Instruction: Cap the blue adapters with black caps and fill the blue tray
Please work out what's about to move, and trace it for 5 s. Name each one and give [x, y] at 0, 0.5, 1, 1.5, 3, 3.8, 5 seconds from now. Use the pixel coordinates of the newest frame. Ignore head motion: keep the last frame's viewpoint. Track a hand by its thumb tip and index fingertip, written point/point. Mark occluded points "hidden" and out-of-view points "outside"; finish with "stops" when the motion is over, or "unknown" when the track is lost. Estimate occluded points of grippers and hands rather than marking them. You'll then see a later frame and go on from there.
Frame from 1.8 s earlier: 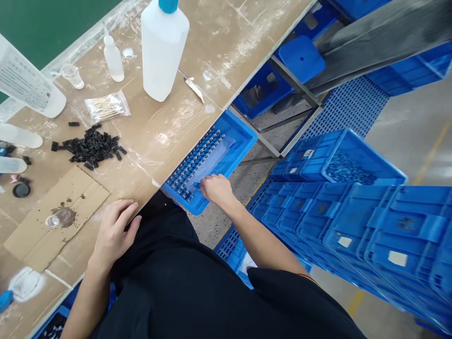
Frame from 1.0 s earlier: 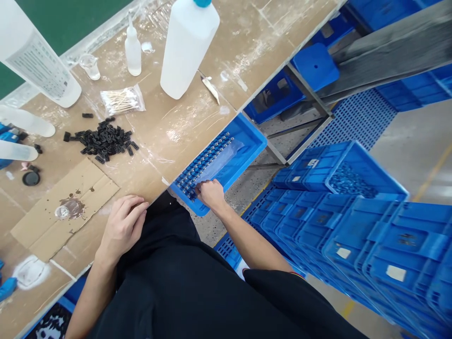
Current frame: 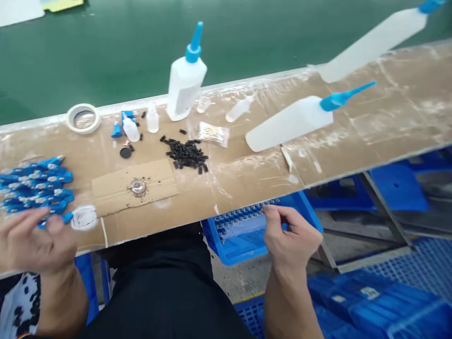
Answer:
blue adapter with white tip: [66, 218] [59, 224] [78, 257] [112, 244] [125, 225] [169, 243] hidden
small black cap: hidden hidden [161, 225] [133, 233] hidden hidden hidden
left hand: [59, 216]/[45, 201] [74, 225]/[53, 217] [86, 255]/[90, 247] [128, 237]/[125, 228] [129, 226]/[143, 216] [171, 246]/[181, 246] [191, 227]/[204, 219]
right hand: [259, 204]/[254, 207] [195, 173]/[199, 174] [158, 225]/[163, 229] [140, 227]/[131, 232] [141, 226]/[131, 233] [177, 239]/[175, 239] [237, 238]/[236, 240]

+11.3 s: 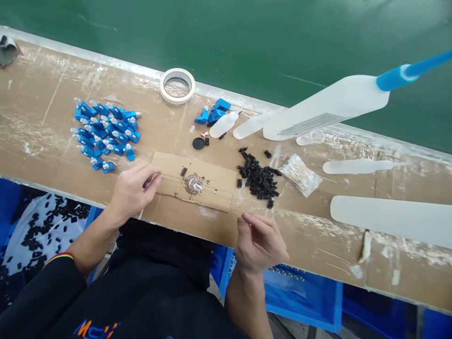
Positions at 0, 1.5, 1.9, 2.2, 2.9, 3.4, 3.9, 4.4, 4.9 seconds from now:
blue adapter with white tip: [148, 183] [169, 214] [143, 184] [144, 184] [172, 191] [193, 211] [193, 211] [201, 227] [220, 248]
small black cap: [184, 171] [190, 218] [203, 188] [203, 188] [224, 192] [208, 213] [197, 216] hidden hidden
left hand: [162, 177]/[161, 180] [183, 211]/[189, 215] [152, 191]/[151, 163] [151, 184]/[148, 172] [167, 186]/[176, 191] [194, 189]/[192, 208] [191, 191]/[192, 209] [204, 239]/[207, 226] [216, 249]/[225, 250]
right hand: [237, 217]/[241, 216] [195, 221]/[193, 224] [208, 194]/[204, 194] [206, 193]/[202, 194] [221, 199]/[228, 196] [207, 217]/[208, 218] [201, 219]/[196, 222] [205, 230]/[211, 225] [232, 254]/[223, 248]

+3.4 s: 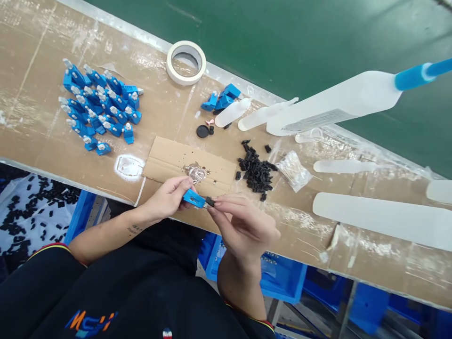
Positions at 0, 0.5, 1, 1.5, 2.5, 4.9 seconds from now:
blue adapter with white tip: [194, 199] [194, 199] [203, 215] [218, 236] [231, 247] hidden
small black cap: [210, 202] [197, 204] hidden hidden hidden hidden
left hand: [198, 177]/[192, 196] [194, 178]/[192, 197] [206, 227]/[211, 215] [212, 236]/[222, 237] [224, 235]/[231, 240] [92, 146]/[79, 133]
right hand: [208, 206]/[213, 207] [201, 207]/[197, 210] [206, 218]/[215, 213] [229, 241]/[219, 235] [233, 246]/[230, 246] [281, 211]/[277, 210]

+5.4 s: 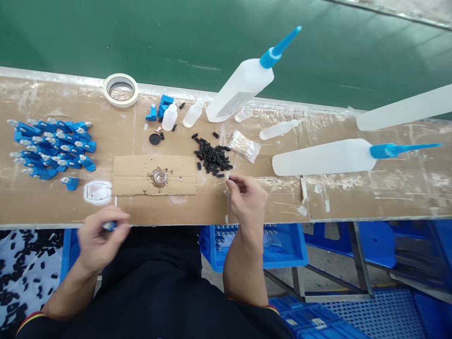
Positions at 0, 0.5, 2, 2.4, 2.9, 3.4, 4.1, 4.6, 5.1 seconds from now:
blue adapter with white tip: [109, 226] [158, 219] [125, 202] [146, 211] [142, 221] [173, 231] [225, 243] [233, 239] hidden
small black cap: hidden [177, 218] [161, 181] [150, 213] hidden hidden hidden hidden hidden
left hand: [126, 221]/[127, 217] [177, 217]/[181, 219] [120, 208]/[130, 189] [139, 204]/[163, 204] [146, 226]/[152, 202] [180, 242]/[181, 224] [215, 255]/[224, 240] [205, 232]/[217, 228] [204, 231]/[216, 227]
right hand: [227, 181]/[225, 180] [178, 222]/[180, 214] [170, 185]/[163, 186] [158, 213]/[149, 219] [159, 229]/[145, 222] [180, 231]/[179, 226] [238, 248]/[230, 246] [239, 244]/[238, 246] [234, 241]/[233, 236]

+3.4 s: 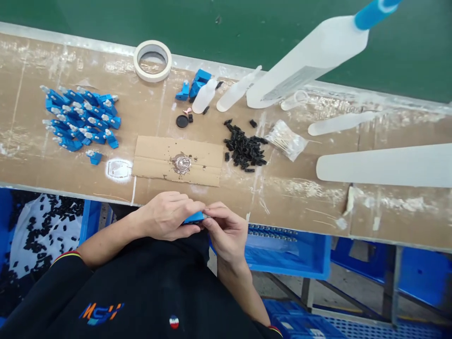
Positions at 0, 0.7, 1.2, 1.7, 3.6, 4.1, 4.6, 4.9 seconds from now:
blue adapter with white tip: [194, 218] [244, 238] [247, 235] hidden hidden hidden hidden hidden
blue adapter with white tip: [95, 157] [95, 157] [95, 157] [95, 157] [95, 157] [95, 157] [88, 163] [116, 182]
left hand: [202, 229]/[204, 212] [232, 248]/[245, 235] [224, 224]/[239, 222] [223, 222]/[238, 222] [215, 230]/[225, 235] [68, 166]/[56, 155] [91, 164]/[80, 153] [116, 186]/[113, 174]
right hand: [201, 219]/[201, 214] [258, 246]/[248, 242] [253, 242]/[251, 243] [248, 238]/[247, 233] unknown

